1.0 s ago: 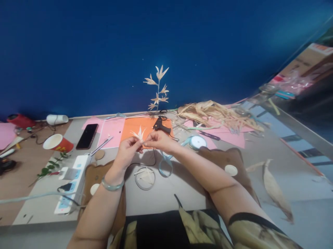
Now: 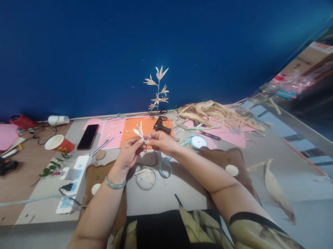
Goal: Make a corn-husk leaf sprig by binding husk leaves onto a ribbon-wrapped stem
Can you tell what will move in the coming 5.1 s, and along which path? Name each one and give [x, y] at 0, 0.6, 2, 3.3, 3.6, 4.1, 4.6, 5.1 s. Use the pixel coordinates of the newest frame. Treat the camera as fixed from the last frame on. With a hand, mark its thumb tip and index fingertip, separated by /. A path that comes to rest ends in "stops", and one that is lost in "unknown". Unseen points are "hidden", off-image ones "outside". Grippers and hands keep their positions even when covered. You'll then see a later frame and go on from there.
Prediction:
left hand: [144, 140]/[146, 139] [145, 139]/[141, 143] [144, 139]/[141, 143] [144, 139]/[143, 142] [144, 138]/[144, 143] [145, 140]/[145, 143] [147, 140]/[145, 142] [144, 139]/[142, 142]

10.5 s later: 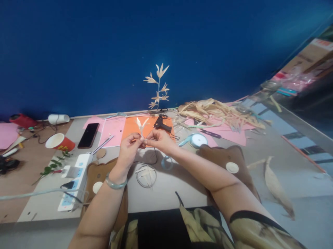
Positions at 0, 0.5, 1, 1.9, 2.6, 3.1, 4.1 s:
left hand: [144, 137]/[142, 139] [146, 138]/[143, 140] [145, 138]/[142, 142] [146, 138]/[146, 136] [146, 137]/[147, 135] [144, 137]/[144, 138] [143, 134]/[141, 137]

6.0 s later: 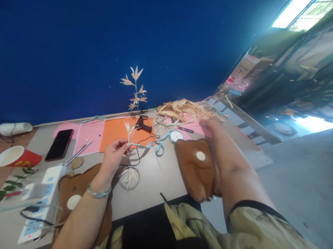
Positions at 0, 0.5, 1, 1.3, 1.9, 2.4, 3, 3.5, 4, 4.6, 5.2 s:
corn-husk leaf sprig on thin stem: [129, 139] [126, 139] [125, 139] [119, 137] [118, 137] [117, 135] [116, 136] [116, 135] [120, 136] [124, 139] [126, 139]
light blue ribbon strand: [151, 145] [150, 145] [154, 144] [142, 144] [140, 144] [140, 143] [139, 143] [141, 142] [152, 151] stops
corn-husk leaf cluster: hidden hidden hidden [128, 124] [129, 124] [132, 120] [131, 120] [132, 112] [128, 126] [127, 132] [128, 129]
left hand: [131, 143]/[128, 142] [129, 142]/[127, 141] [128, 142]/[125, 141] [124, 139]/[121, 139] [122, 138]/[119, 138] [121, 137]/[120, 138] [120, 136]/[118, 137] [120, 136]/[118, 136] [123, 138]/[121, 137] [126, 140]/[124, 139] [128, 141]/[127, 139]

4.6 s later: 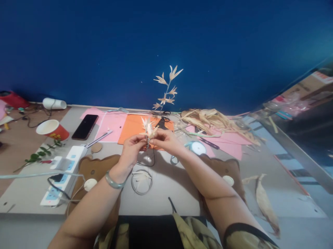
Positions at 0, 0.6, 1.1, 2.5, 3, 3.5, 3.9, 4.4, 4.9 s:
left hand: [149, 140]/[147, 138] [151, 141]/[150, 138] [153, 141]/[153, 138] [148, 141]/[147, 136] [150, 142]/[148, 136] [149, 143]/[148, 140] [150, 147]/[148, 138] [153, 148]/[152, 149] [151, 146]/[145, 148]
right hand: [149, 141]/[152, 142] [150, 140]/[154, 141] [151, 141]/[154, 137] [148, 138]/[151, 141] [149, 138]/[152, 140] [151, 143]/[152, 143] [152, 150]/[154, 149] [151, 149]/[157, 147] [150, 147]/[154, 150]

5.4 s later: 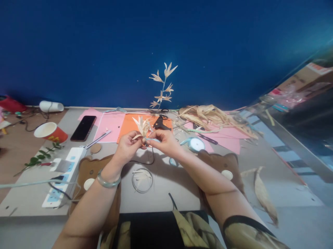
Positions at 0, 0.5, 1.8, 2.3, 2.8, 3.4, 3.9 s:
corn-husk leaf cluster: [145, 129] [142, 129] [137, 130] [140, 128] [138, 128] [147, 122] [151, 121]
left hand: [148, 139]/[143, 140] [146, 139]/[142, 140] [145, 146]/[141, 146] [147, 140]/[141, 142] [148, 139]/[144, 141] [149, 141]/[147, 138] [147, 138]/[148, 135]
right hand: [145, 141]/[148, 141] [146, 141]/[148, 143] [145, 149]/[148, 148] [145, 144]/[149, 144] [147, 142]/[148, 145] [148, 138]/[152, 138] [148, 140]/[152, 139]

